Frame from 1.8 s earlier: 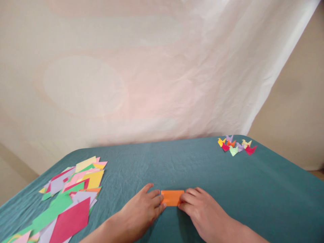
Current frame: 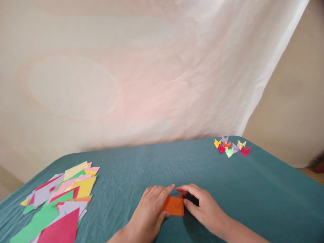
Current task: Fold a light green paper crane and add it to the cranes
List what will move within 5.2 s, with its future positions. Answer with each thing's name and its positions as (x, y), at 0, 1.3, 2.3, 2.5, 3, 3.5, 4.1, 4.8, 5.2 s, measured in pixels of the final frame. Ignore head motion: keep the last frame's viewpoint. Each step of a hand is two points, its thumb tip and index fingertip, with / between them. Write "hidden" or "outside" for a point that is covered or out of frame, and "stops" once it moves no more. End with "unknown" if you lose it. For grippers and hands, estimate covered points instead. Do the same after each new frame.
orange origami paper: (173, 206) (176, 200) (175, 197) stops
left hand: (165, 210)/(176, 187) (163, 199)/(174, 197) (166, 205)/(167, 205) (165, 199)/(165, 205) (164, 197)/(163, 204) stops
right hand: (188, 201)/(177, 193) (188, 198)/(177, 196) (185, 200)/(187, 205) (186, 195)/(189, 203) (186, 192)/(190, 200) stops

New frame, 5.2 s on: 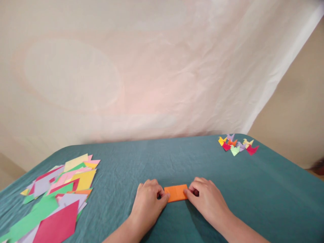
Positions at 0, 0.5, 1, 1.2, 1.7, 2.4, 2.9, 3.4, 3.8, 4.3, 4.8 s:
orange origami paper: (176, 193) (176, 193) (176, 193) (176, 193) (176, 192) (176, 192) (176, 193) (176, 193) (175, 193) (176, 189) (176, 184)
left hand: (166, 193)/(164, 201) (166, 192)/(163, 201) (166, 191)/(163, 201) (165, 192)/(163, 201) (166, 192)/(163, 201) (166, 192)/(163, 201) (165, 191)/(163, 200) (165, 191)/(164, 190) (165, 192)/(167, 189) (166, 185)/(169, 183) (174, 182)/(174, 181)
right hand: (189, 190)/(193, 198) (190, 189)/(193, 198) (189, 189)/(193, 198) (189, 189)/(193, 197) (190, 189)/(193, 198) (190, 188)/(193, 197) (190, 188)/(193, 197) (190, 188)/(193, 197) (182, 195)/(178, 188) (178, 184)/(173, 187) (179, 180)/(172, 177)

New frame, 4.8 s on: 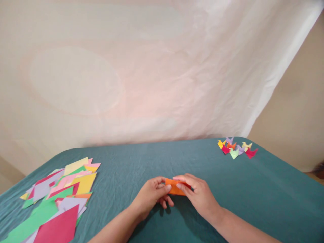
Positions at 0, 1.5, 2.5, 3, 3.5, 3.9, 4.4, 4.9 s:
orange origami paper: (177, 187) (173, 188) (172, 194) (171, 193) (172, 193) (171, 193) (171, 193) (174, 196)
left hand: (174, 185)/(174, 184) (169, 179)/(171, 180) (167, 189)/(172, 195) (170, 195)/(172, 195) (166, 197)/(171, 191) (160, 199)/(167, 192) (159, 196)/(166, 183) (170, 198)/(176, 190)
right hand: (179, 183)/(173, 180) (179, 183)/(173, 180) (177, 193)/(171, 198) (178, 201)/(175, 204) (183, 197)/(182, 206) (185, 196)/(183, 206) (193, 184)/(184, 191) (184, 182)/(178, 183)

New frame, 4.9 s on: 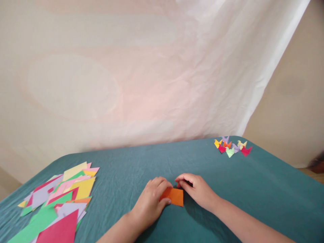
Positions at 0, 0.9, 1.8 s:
orange origami paper: (172, 196) (170, 191) (170, 184)
left hand: (168, 199)/(174, 190) (161, 196)/(169, 194) (167, 187)/(163, 188)
right hand: (182, 182)/(175, 183) (188, 185)/(176, 183) (175, 188)/(180, 187)

